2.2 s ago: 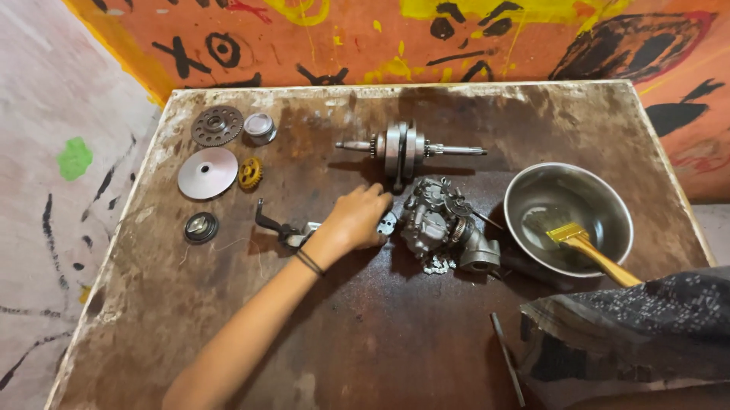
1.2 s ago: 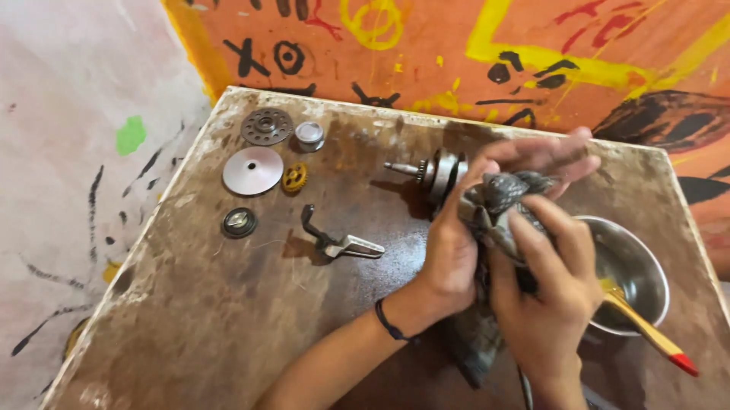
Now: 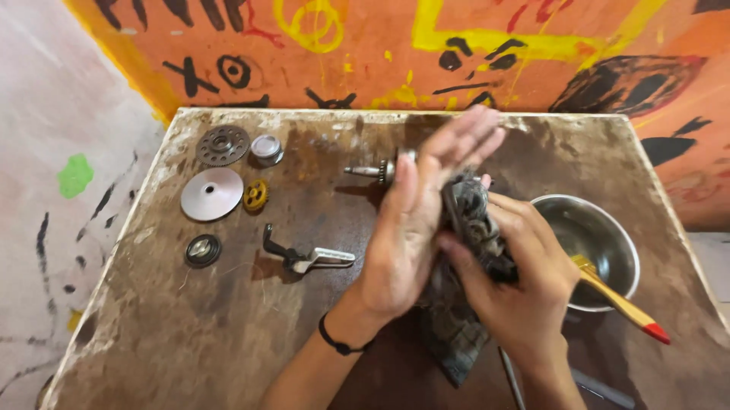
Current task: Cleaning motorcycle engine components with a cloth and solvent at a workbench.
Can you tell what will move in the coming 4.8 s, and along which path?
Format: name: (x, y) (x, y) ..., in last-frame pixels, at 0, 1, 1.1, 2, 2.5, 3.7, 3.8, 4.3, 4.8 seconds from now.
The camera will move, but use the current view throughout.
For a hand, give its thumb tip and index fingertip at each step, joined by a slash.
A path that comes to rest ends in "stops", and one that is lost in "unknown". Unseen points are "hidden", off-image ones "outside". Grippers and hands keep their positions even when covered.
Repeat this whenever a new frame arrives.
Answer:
round dark metal disc with holes: (476, 216) hidden hidden (444, 193) hidden (433, 187) (439, 204) (412, 219) (385, 210)
grey patterned cloth rag: (462, 279) (434, 216) (416, 216) (457, 205) (432, 233) (506, 248) (501, 222) (443, 230) (432, 231)
left hand: (396, 160)/(469, 111) (453, 256)/(462, 227) (438, 253)/(442, 227) (413, 237)/(422, 210) (431, 277)/(444, 254) (422, 173)/(442, 154) (430, 189)/(450, 171) (393, 165)/(421, 156) (333, 145)/(423, 174)
right hand: (452, 235)/(479, 203) (496, 246)/(482, 201) (489, 243)/(484, 203) (503, 223)/(549, 181) (492, 221)/(509, 181) (563, 195)/(561, 167) (539, 206)/(547, 175) (449, 254)/(442, 210) (432, 270)/(406, 220)

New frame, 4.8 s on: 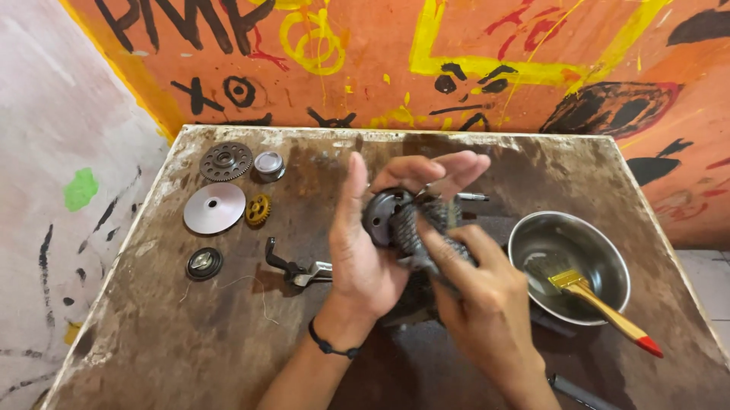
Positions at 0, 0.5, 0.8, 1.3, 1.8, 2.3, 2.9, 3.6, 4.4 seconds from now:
round dark metal disc with holes: (389, 218) (385, 214) (387, 213) (397, 219) (406, 227) (414, 230) (406, 229) (396, 227) (387, 226)
grey patterned cloth rag: (433, 239) (438, 231) (438, 234) (446, 233) (441, 239) (438, 243) (446, 247) (429, 256) (424, 253)
left hand: (340, 154)/(426, 184) (356, 164)/(389, 102) (367, 166)/(401, 104) (374, 167)/(426, 113) (363, 163)/(458, 139) (361, 167)/(477, 161) (389, 236)/(452, 160) (337, 191)/(429, 172) (308, 173)/(423, 154)
right hand: (434, 278)/(409, 228) (440, 278)/(409, 227) (438, 279)/(407, 233) (448, 278)/(419, 229) (440, 283)/(411, 234) (440, 277)/(418, 224) (456, 286)/(429, 228) (433, 294)/(409, 239) (424, 299)/(395, 241)

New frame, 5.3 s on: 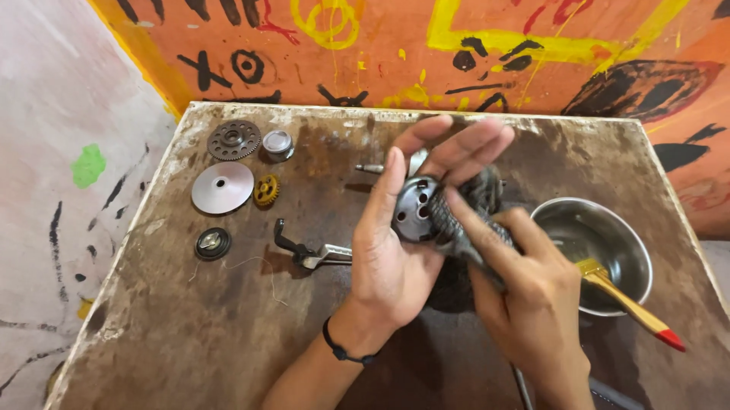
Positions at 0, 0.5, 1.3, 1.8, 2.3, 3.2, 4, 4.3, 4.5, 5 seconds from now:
round dark metal disc with holes: (419, 208) (438, 214) (440, 232) (452, 246) (432, 238) (442, 231) (425, 231) (429, 233) (432, 243) (421, 232)
grey patterned cloth rag: (462, 233) (471, 237) (465, 265) (484, 265) (476, 275) (493, 249) (469, 267) (484, 266) (493, 269) (466, 257)
left hand: (385, 149)/(447, 141) (396, 158)/(485, 132) (379, 166)/(508, 185) (420, 185)/(522, 223) (374, 163)/(486, 221) (368, 178)/(478, 136) (366, 165)/(472, 159) (396, 175)/(466, 202) (417, 189)/(465, 208) (367, 164)/(452, 204)
right hand: (462, 269)/(436, 210) (454, 252)/(463, 202) (454, 269)/(455, 245) (467, 253)/(491, 242) (447, 279)/(460, 253) (451, 259)/(471, 245) (457, 272)/(464, 241) (466, 265)/(475, 237) (483, 263)/(496, 236) (455, 264)/(457, 230)

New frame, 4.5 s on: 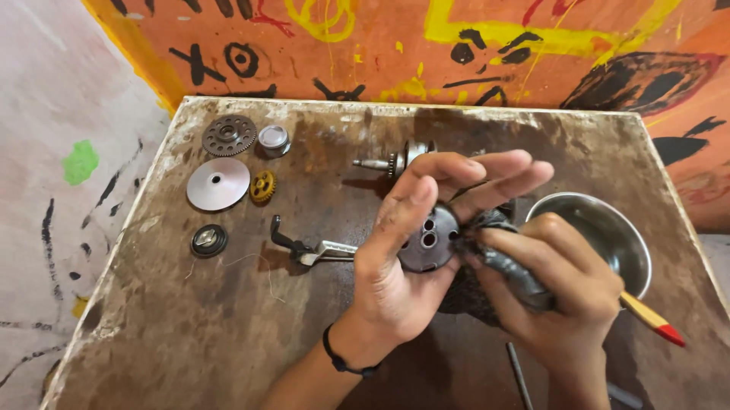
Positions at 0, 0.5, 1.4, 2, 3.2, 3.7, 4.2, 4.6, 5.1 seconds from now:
round dark metal disc with holes: (428, 237) (416, 225) (425, 222) (426, 226) (427, 228) (419, 225) (422, 228) (426, 227) (431, 232)
grey patterned cloth rag: (490, 262) (463, 250) (464, 264) (460, 255) (459, 252) (442, 264) (455, 275) (474, 266) (474, 265)
left hand: (412, 181)/(462, 200) (359, 155)/(448, 196) (378, 152)/(455, 212) (377, 154)/(462, 214) (365, 155)/(465, 222) (338, 159)/(445, 214) (355, 158)/(450, 221) (373, 162)/(459, 227) (386, 164)/(471, 233)
right hand: (480, 256)/(493, 228) (452, 258)/(453, 223) (453, 275)/(448, 244) (457, 270)/(455, 241) (459, 267)/(454, 238) (452, 274)/(447, 250) (447, 275)/(457, 252) (448, 266)/(465, 249) (453, 259)/(475, 245)

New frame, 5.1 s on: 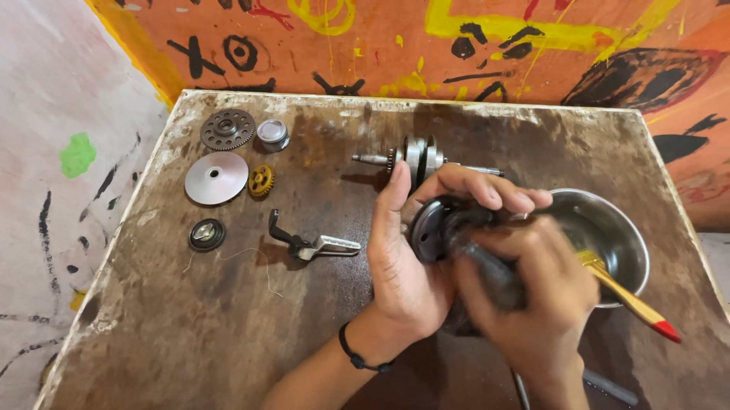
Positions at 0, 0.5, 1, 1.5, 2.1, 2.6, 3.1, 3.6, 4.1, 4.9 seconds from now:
round dark metal disc with holes: (436, 229) (446, 235) (442, 239) (421, 217) (427, 218) (422, 218) (424, 220) (426, 219) (424, 221) hidden
grey patterned cloth rag: (479, 262) (477, 256) (475, 256) (466, 251) (453, 258) (457, 266) (459, 273) (480, 286) (481, 265) (471, 271)
left hand: (391, 161)/(476, 229) (392, 169)/(519, 228) (375, 165)/(509, 216) (379, 152)/(443, 165) (398, 156)/(458, 186) (393, 154)/(443, 191) (396, 155)/(447, 195) (406, 161)/(450, 200) (409, 167)/(452, 148) (393, 197)/(495, 120)
right hand: (457, 256)/(479, 243) (458, 258)/(473, 237) (461, 263)/(463, 230) (455, 272)/(444, 236) (450, 270)/(436, 232) (456, 276)/(438, 239) (463, 282)/(443, 245) (479, 278)/(462, 241) (458, 260)/(469, 207) (442, 281)/(480, 230)

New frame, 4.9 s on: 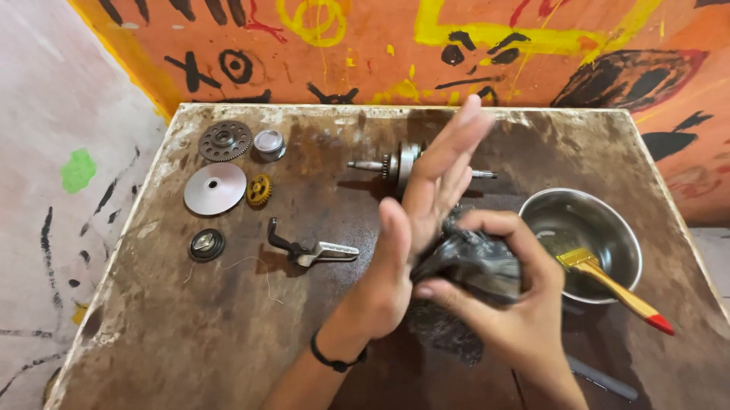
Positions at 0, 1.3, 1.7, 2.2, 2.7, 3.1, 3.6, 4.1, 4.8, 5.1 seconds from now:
round dark metal disc with holes: hidden (451, 207) (434, 207) (440, 214) (426, 213) (435, 208) (427, 204) (447, 210) (435, 213) (437, 219)
grey patterned cloth rag: (462, 273) (455, 268) (444, 273) (442, 275) (441, 281) (452, 265) (444, 270) (457, 265) (467, 282) (480, 281)
left hand: (378, 202)/(476, 127) (419, 180)/(498, 188) (402, 168)/(464, 189) (401, 156)/(490, 185) (385, 166)/(450, 196) (380, 164)/(457, 199) (375, 165)/(446, 197) (409, 172)/(470, 203) (404, 165)/(468, 209) (413, 169)/(481, 209)
right hand: (434, 284)/(470, 233) (444, 282)/(448, 208) (435, 291)/(442, 231) (436, 292)/(422, 233) (435, 299)/(433, 243) (449, 290)/(438, 228) (450, 284)/(438, 220) (465, 282)/(448, 217) (474, 291)/(455, 229) (481, 301)/(466, 239)

